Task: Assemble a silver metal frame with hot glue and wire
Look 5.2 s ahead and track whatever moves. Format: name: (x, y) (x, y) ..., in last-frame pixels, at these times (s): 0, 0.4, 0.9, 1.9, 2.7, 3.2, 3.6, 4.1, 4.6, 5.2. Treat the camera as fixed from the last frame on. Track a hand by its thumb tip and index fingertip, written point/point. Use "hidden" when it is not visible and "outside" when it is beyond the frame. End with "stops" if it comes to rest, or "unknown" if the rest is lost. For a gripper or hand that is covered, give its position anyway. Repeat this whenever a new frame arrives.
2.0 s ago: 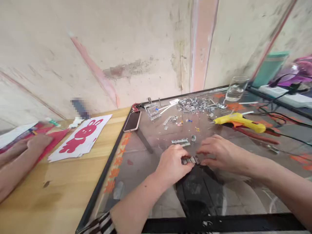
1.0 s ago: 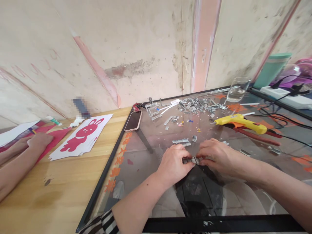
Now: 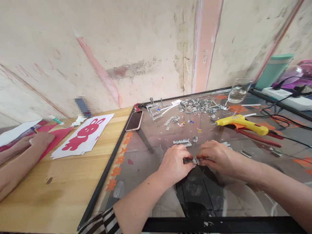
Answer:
left hand: (195, 164)/(195, 162) (195, 165)/(195, 161) (193, 166)/(193, 160) (177, 168)/(178, 165) (182, 167)/(183, 157) (194, 167)/(194, 160) (195, 166)/(195, 161) (196, 166)/(196, 161) (194, 165)/(194, 161) (193, 165)/(190, 159)
right hand: (201, 159)/(198, 163) (202, 159)/(200, 163) (204, 160)/(197, 161) (206, 157)/(203, 158) (203, 164)/(202, 158) (202, 164)/(198, 161) (202, 164)/(198, 161) (202, 164)/(201, 165) (203, 165)/(198, 160) (205, 166)/(197, 161)

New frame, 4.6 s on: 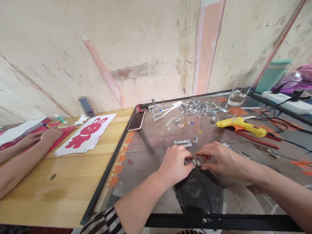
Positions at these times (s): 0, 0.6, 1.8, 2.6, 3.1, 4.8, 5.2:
segmented silver metal panel: (194, 161) (192, 160) (193, 155) (189, 152) (181, 146) stops
yellow hot glue gun: (238, 123) (238, 123) (238, 123) (238, 123) (237, 123) hidden (218, 130)
left hand: (194, 165)/(194, 161) (193, 165)/(191, 159) (196, 161)/(200, 152) (190, 156)/(194, 149) (184, 149)/(187, 142) (184, 149)/(185, 141) (187, 151)/(186, 142)
right hand: (203, 165)/(198, 160) (205, 166)/(197, 161) (201, 155)/(201, 158) (208, 142)/(206, 140) (243, 129)/(244, 127) unknown

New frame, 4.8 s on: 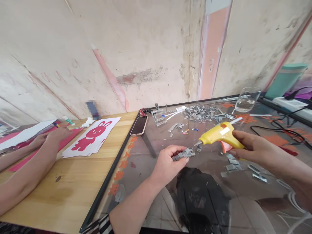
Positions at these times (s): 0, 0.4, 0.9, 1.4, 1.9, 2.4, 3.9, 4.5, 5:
left hand: (187, 158)/(187, 149) (189, 161)/(189, 151) stops

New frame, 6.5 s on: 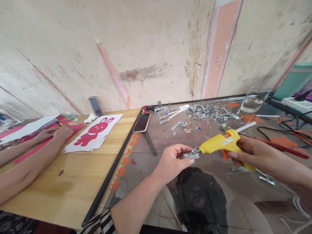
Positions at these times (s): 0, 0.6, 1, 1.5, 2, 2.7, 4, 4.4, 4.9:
segmented silver metal panel: (190, 155) (189, 153) (190, 155) (189, 153) (188, 151) (190, 154) (191, 154) (198, 171) (199, 170)
yellow hot glue gun: (225, 142) (229, 141) (226, 141) (225, 142) (227, 142) (226, 142) (241, 131) (241, 130) (246, 128)
left hand: (196, 162)/(194, 152) (196, 159)/(193, 150) (196, 161)/(194, 152) (194, 159)/(193, 151) (193, 157)/(190, 149) (195, 160)/(193, 152) (195, 161)/(193, 152) (201, 176)/(204, 166) (199, 176)/(202, 164)
right hand: (229, 155)/(224, 153) (232, 153)/(228, 150) (229, 153)/(225, 150) (229, 155)/(226, 153) (231, 154)/(227, 152) (228, 154)/(225, 152) (246, 142)/(243, 144) (242, 139)/(241, 137) (248, 134)/(254, 131)

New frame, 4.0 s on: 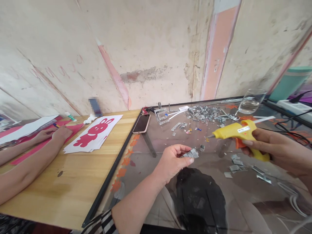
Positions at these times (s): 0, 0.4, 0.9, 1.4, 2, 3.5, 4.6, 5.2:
segmented silver metal panel: (191, 154) (198, 171) (198, 170) (197, 168) (195, 168) (198, 173) (203, 168) (203, 168)
yellow hot glue gun: (239, 131) (239, 131) (244, 129) (241, 131) (243, 131) (250, 132) stops
narrow silver metal strip: hidden (189, 154) (189, 154) (189, 154) (189, 154) (189, 154) (190, 151) (178, 144)
left hand: (195, 161)/(193, 152) (201, 176)/(204, 166) (199, 176)/(201, 164) (196, 174)/(202, 167) (193, 177)/(199, 165) (196, 179)/(193, 178) (183, 154)/(182, 153) (181, 143)/(182, 142)
right hand: (244, 142)/(240, 144) (240, 140)/(238, 138) (246, 134)/(251, 132) (247, 135)/(249, 138) (246, 135)/(251, 134) (208, 163)/(205, 165) (203, 155)/(197, 149) (197, 147)/(193, 144)

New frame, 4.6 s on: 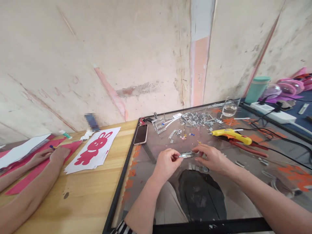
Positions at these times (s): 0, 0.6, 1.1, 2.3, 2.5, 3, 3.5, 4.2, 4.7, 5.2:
segmented silver metal panel: (198, 168) (198, 168) (198, 168) (198, 168) (198, 168) (198, 168) (203, 168) (201, 168) (193, 164) (193, 164)
narrow silver metal strip: (188, 155) (177, 151) (182, 153) (186, 158) (187, 158) (190, 161) (201, 166) (200, 166) (193, 162) hidden
narrow silver metal strip: (185, 153) (185, 153) (188, 153) (197, 157) (199, 156) (202, 150) (201, 149) (202, 149) (198, 151) (189, 156)
left hand: (182, 158)/(181, 158) (179, 150)/(179, 148) (185, 157)/(185, 153) (189, 164)/(190, 159) (189, 164)/(190, 160) (194, 167)/(196, 156) (200, 169)/(202, 164) (199, 173)/(200, 159) (192, 167)/(189, 152) (190, 159)/(189, 154)
right hand: (198, 157)/(193, 153) (193, 151)/(189, 148) (190, 154)/(189, 153) (206, 159)/(202, 159) (207, 159)/(205, 159) (208, 151)/(207, 150) (207, 149)/(207, 149) (208, 150)/(208, 149) (204, 151)/(203, 151) (195, 158)/(193, 157)

